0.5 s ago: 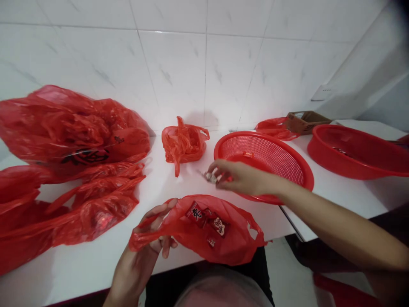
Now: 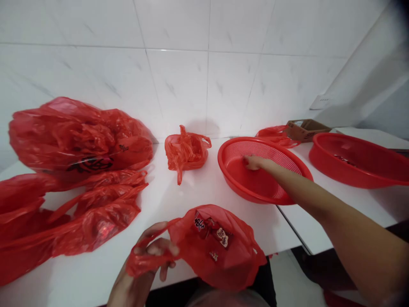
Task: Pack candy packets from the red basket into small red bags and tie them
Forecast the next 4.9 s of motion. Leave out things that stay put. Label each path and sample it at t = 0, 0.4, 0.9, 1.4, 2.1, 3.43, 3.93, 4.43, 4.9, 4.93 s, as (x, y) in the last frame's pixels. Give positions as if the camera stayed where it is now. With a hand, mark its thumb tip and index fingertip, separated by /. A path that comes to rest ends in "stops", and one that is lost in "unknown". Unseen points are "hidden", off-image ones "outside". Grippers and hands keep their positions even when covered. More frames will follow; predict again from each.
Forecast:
small red plastic bag: (211, 246) (204, 246) (199, 249) (202, 249) (221, 247) (272, 234) (204, 281) (193, 244) (180, 242) (177, 244)
small red candy packet: (249, 173) (238, 174) (203, 248) (216, 247) hidden hidden hidden hidden hidden hidden
left hand: (140, 244)/(164, 225) (137, 244)/(151, 220) (129, 251)/(140, 227) (142, 260)/(136, 264) (134, 217)/(128, 204) outside/(199, 254) (155, 204)/(159, 159) (194, 173)/(187, 205) (186, 180)/(196, 188) (188, 183)/(196, 191)

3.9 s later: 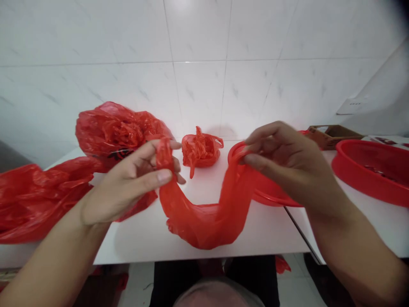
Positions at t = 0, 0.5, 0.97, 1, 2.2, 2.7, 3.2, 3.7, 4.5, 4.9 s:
small red plastic bag: (203, 222) (197, 210) (188, 205) (185, 204) (199, 214) (205, 214) (206, 210) (194, 218) (178, 220) (124, 215)
left hand: (175, 169)/(179, 143) (203, 157)/(196, 181) (197, 163)/(204, 171) (198, 166)/(204, 174) (167, 204)/(173, 208) (191, 199)/(191, 208) (187, 204)/(189, 207) (166, 217)/(169, 217) (167, 219)/(170, 219) (122, 213)/(126, 201)
right hand: (249, 156)/(251, 144) (204, 168)/(199, 160) (203, 194)/(202, 199) (201, 202)/(199, 209) (231, 202)/(233, 210) (217, 192)/(218, 200) (213, 190)/(215, 196) (222, 193)/(223, 198) (225, 192)/(226, 200) (220, 197)/(224, 201)

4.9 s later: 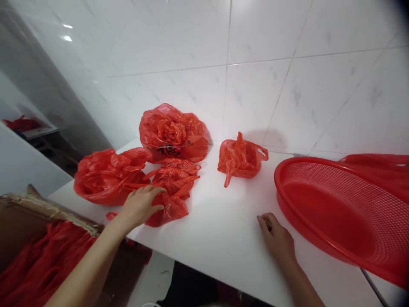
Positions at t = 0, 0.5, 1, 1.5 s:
small red plastic bag: (165, 209) (167, 202) (169, 196) (169, 196)
left hand: (162, 205)/(166, 194) (170, 213)/(165, 209) (180, 224)/(176, 208) (207, 222)/(209, 205)
right hand: (259, 218)/(262, 224) (258, 218)/(260, 225) (252, 184)/(251, 188) (262, 132)/(258, 137)

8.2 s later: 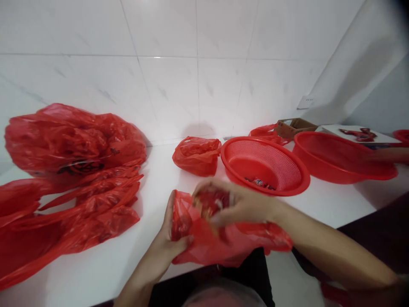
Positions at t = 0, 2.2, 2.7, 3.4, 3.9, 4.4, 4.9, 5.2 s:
small red plastic bag: (217, 239) (200, 233) (196, 229) (198, 229) (193, 232) (182, 216) (182, 229) (178, 203)
handful of red candy packets: (211, 203) (199, 213) (199, 213) (199, 213) (199, 213) (184, 216) hidden hidden
red and white candy packet: (258, 182) (211, 193) (191, 206) (191, 206) (191, 206) hidden hidden hidden
dark red candy packet: (270, 187) (270, 187) (270, 187) (247, 169) (176, 235) hidden hidden hidden
left hand: (190, 232)/(169, 197) (166, 246)/(166, 243) (162, 236)/(163, 231) (162, 235)/(163, 229) (150, 236)/(150, 224) (111, 235)/(108, 234) (108, 174)/(104, 196) (108, 150)/(116, 155)
right hand: (215, 192)/(204, 176) (219, 193)/(211, 187) (236, 175)/(235, 163) (242, 166)/(242, 165) (202, 226)/(193, 206) (258, 168)/(255, 162) (229, 143)/(233, 140) (215, 141)/(221, 135)

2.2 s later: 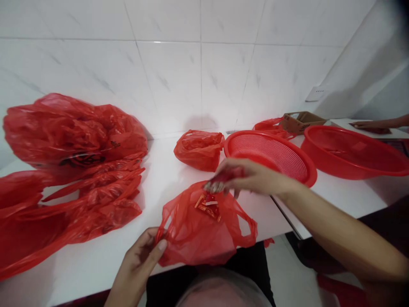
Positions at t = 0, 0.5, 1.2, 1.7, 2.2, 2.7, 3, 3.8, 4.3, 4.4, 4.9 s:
small red plastic bag: (203, 226) (199, 223) (201, 222) (196, 225) (185, 210) (185, 224) (181, 197) (179, 219) (183, 213) (184, 215) (191, 208)
handful of red candy packets: (208, 206) (208, 206) (208, 206) (208, 206) (188, 210) hidden hidden hidden hidden hidden hidden
red and white candy packet: (215, 187) (194, 199) (194, 199) (194, 199) hidden hidden hidden hidden hidden hidden hidden
dark red candy packet: (272, 182) (272, 182) (254, 162) (179, 228) hidden hidden hidden hidden hidden hidden hidden
left hand: (168, 239)/(169, 234) (165, 228)/(165, 223) (165, 228)/(165, 221) (152, 229)/(152, 216) (112, 227)/(110, 225) (103, 165)/(101, 188) (101, 136)/(112, 144) (176, 160)/(178, 177) (166, 185)/(181, 181) (172, 186)/(183, 182) (153, 211)/(159, 215)
right hand: (224, 187)/(215, 181) (241, 168)/(239, 156) (247, 159)/(247, 158) (205, 220)/(196, 199) (268, 161)/(265, 155) (237, 133)/(241, 130) (223, 130)/(229, 123) (184, 184)/(178, 178) (181, 181)/(171, 180) (183, 184)/(180, 192) (219, 178)/(217, 189)

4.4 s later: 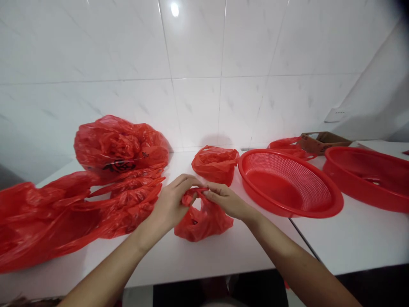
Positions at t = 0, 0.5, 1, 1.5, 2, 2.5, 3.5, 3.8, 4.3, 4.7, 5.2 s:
small red plastic bag: (203, 219) (206, 217) (209, 218) (208, 216) (209, 218) (209, 220) (218, 229) (202, 234) (134, 250) (133, 239) outside
left hand: (194, 192)/(204, 189) (173, 214)/(178, 220) (190, 200)/(191, 206) (192, 203)/(191, 207) (191, 202)/(192, 207) (188, 200)/(190, 206) (219, 218)/(218, 210) (205, 226)/(203, 227) (136, 241)/(133, 244) (135, 231)/(133, 224) outside
right hand: (204, 191)/(201, 198) (235, 192)/(231, 202) (227, 192)/(223, 198) (225, 195)/(225, 198) (225, 196)/(225, 201) (230, 189)/(230, 200) (236, 188)/(235, 197) (237, 185)/(232, 192) (168, 223)/(173, 228) (165, 234)/(170, 237) (111, 275)/(118, 270)

